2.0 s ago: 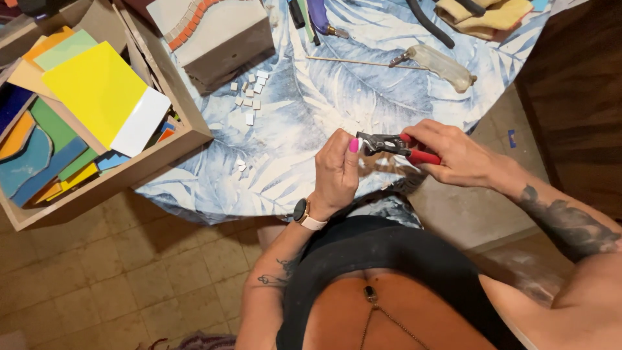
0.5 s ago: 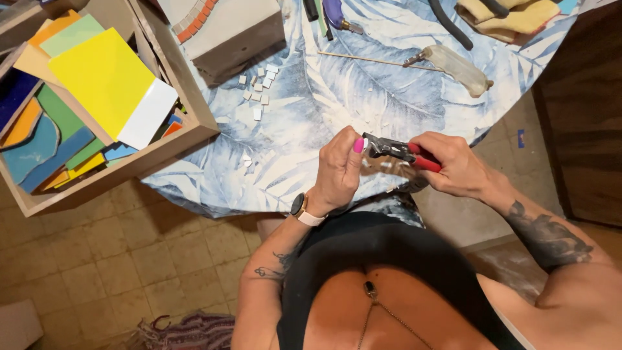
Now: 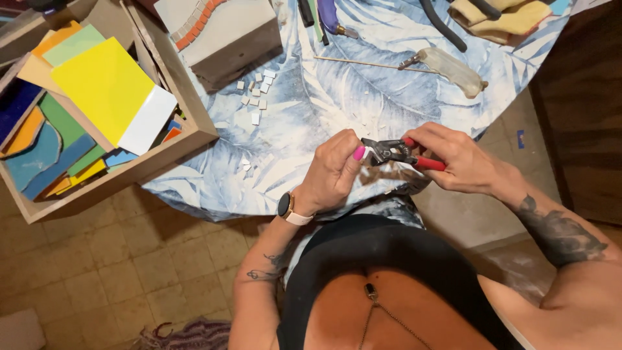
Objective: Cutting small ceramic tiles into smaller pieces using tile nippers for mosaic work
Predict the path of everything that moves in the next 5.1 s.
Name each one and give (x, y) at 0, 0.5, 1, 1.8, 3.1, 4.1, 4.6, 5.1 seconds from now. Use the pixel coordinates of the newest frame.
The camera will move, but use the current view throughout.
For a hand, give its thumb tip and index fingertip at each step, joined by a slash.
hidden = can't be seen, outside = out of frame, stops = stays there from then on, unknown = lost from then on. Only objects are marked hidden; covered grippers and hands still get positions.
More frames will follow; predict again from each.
red-handled tile nippers: (396, 152) (396, 153) (396, 151) (398, 122) (344, 122) (354, 99) (362, 95) (363, 94)
small rounded white tile piece: (367, 152) (367, 152) (367, 154) (355, 162) hidden (252, 178) (253, 175) (250, 173)
left hand: (362, 151)/(359, 162) (360, 151)/(358, 163) (361, 153)/(359, 165) (341, 156)/(346, 173) (257, 189)/(254, 200) (238, 181)/(229, 184) (241, 176)/(228, 182) (236, 174)/(228, 179)
right hand: (416, 161)/(403, 139) (419, 163)/(410, 147) (416, 160)/(409, 149) (352, 169)/(359, 145) (331, 173)/(327, 156) (342, 155)/(336, 143) (348, 152)/(341, 139) (350, 152)/(343, 138)

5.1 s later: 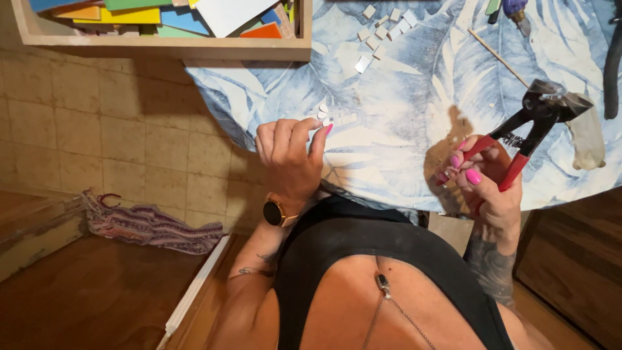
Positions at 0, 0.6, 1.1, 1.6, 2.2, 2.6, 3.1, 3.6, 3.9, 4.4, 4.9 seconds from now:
red-handled tile nippers: (536, 121) (538, 119) outside outside outside (606, 173) (562, 182) (555, 181) (562, 154) (522, 155) (514, 166)
small white square tile: (363, 34) (363, 34) (363, 34) (363, 34) (437, 102) (490, 150) (478, 155) (487, 149) (492, 145) (504, 137) (494, 149)
left hand: (326, 123)/(316, 124) (333, 126)/(314, 125) (345, 121)/(339, 112) (359, 60)/(378, 39) (370, 46)/(385, 37) (497, 165)/(498, 157) (469, 160)/(474, 153) (511, 188)/(481, 202) (507, 147)/(478, 168) (530, 150)/(497, 161) (516, 162)/(489, 164)
right hand: (471, 172)/(463, 148) (472, 171)/(463, 147) (576, 160)/(587, 149) (568, 159)/(578, 148) (570, 161)/(577, 144) (504, 189)/(543, 166) (484, 182)/(521, 173) (481, 189)/(508, 182) (536, 185)/(543, 166) (528, 185)/(527, 159) (522, 195)/(523, 170)

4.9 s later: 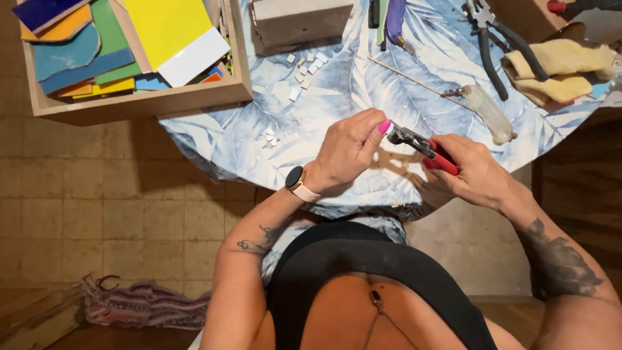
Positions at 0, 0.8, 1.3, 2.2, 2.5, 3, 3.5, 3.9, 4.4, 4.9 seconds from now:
red-handled tile nippers: (418, 144) (423, 163) (421, 163) (423, 167) (420, 163) (416, 159) (418, 165) (418, 161) stops
small white square tile: (389, 129) (395, 150) (395, 150) (397, 155) (396, 150) stops
left hand: (385, 124)/(379, 136) (393, 145)/(386, 158) (393, 143)/(389, 155) (397, 145)/(390, 158) (394, 143)/(388, 152) (390, 136)/(385, 146) (391, 137)/(389, 147) (390, 140)/(390, 147) (389, 142)/(387, 148) (389, 140)/(386, 152)
right hand: (432, 165)/(427, 146) (446, 187)/(441, 172) (438, 187)/(435, 162) (439, 191)/(433, 162) (433, 189)/(431, 159) (428, 184)/(427, 156) (427, 184)/(426, 166) (433, 182)/(428, 153) stops

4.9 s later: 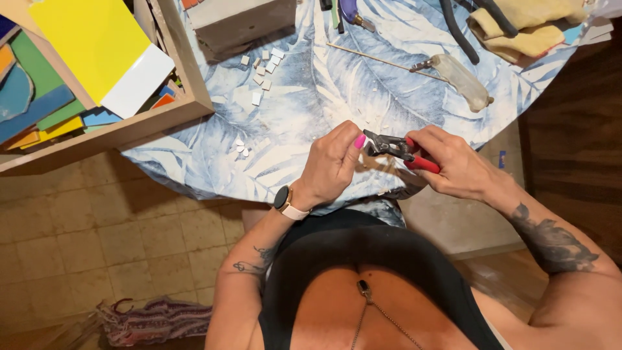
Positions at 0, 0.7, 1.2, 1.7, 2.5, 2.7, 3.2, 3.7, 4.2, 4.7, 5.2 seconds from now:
red-handled tile nippers: (395, 147) (402, 154) (404, 155) (403, 154) (401, 153) (402, 153) (403, 152) (406, 154) (406, 154) (406, 152) (402, 156)
small white square tile: (366, 142) (374, 150) (375, 150) (375, 152) (372, 148) (373, 149) (375, 150) stops
left hand: (361, 139)/(360, 150) (370, 145)/(367, 158) (371, 146)/(369, 157) (370, 147)/(374, 150) (366, 144)/(366, 156) (369, 144)/(366, 156) (370, 145)/(367, 155) (371, 148)/(370, 154) (375, 147)/(376, 150) (374, 147)/(373, 153) (375, 146)/(374, 159)
right hand: (413, 168)/(404, 142) (421, 174)/(412, 148) (421, 171)/(413, 147) (422, 174)/(409, 144) (421, 173)/(410, 150) (420, 172)/(411, 145) (423, 173)/(410, 144) (423, 169)/(414, 147) (428, 173)/(413, 142) (425, 172)/(416, 146) (422, 177)/(413, 153)

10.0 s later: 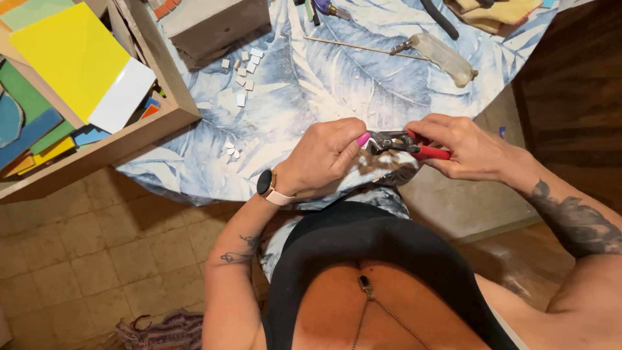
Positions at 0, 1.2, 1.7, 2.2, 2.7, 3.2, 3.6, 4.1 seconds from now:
left hand: (363, 138)/(366, 143) (360, 140)/(358, 153) (361, 139)/(359, 154) (367, 141)/(368, 155) (367, 140)/(364, 153) stops
right hand: (419, 154)/(405, 129) (420, 157)/(403, 127) (421, 158)/(407, 131) (418, 161)/(411, 144) (424, 159)/(409, 126) (419, 160)/(407, 135) (420, 161)/(412, 148) (418, 160)/(406, 132)

